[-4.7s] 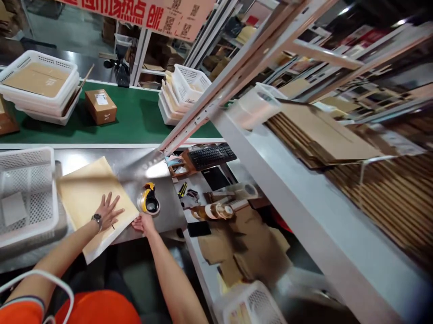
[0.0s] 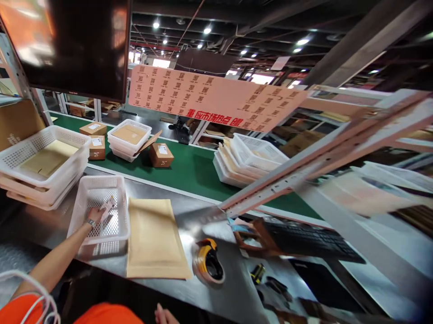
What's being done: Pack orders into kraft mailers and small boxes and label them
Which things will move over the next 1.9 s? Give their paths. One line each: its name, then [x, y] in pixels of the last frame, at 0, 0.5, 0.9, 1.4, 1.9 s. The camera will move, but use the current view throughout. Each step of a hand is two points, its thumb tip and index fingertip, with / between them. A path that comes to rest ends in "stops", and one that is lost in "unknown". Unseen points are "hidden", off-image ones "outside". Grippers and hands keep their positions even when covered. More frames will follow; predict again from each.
white shipping label: [107, 208] [163, 264] [171, 273] [184, 298] [197, 322]
left hand: [109, 208]/[106, 213] [167, 285]/[158, 286] [179, 299]/[168, 295] outside/[181, 320] outside

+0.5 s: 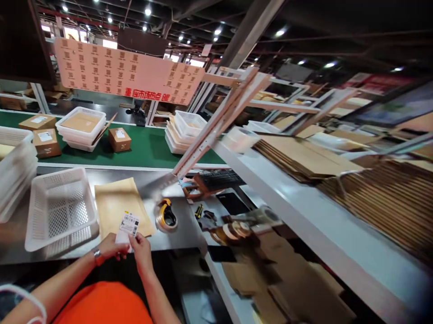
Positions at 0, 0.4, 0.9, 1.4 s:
white shipping label: [128, 229] [135, 232] [146, 246] [157, 257]
left hand: [132, 242]/[127, 247] [143, 248]/[137, 250] [156, 263]/[148, 262] [167, 275]/[159, 274]
right hand: [128, 231]/[127, 238] [144, 257]/[140, 254] [159, 273]/[151, 269] [174, 286]/[164, 281]

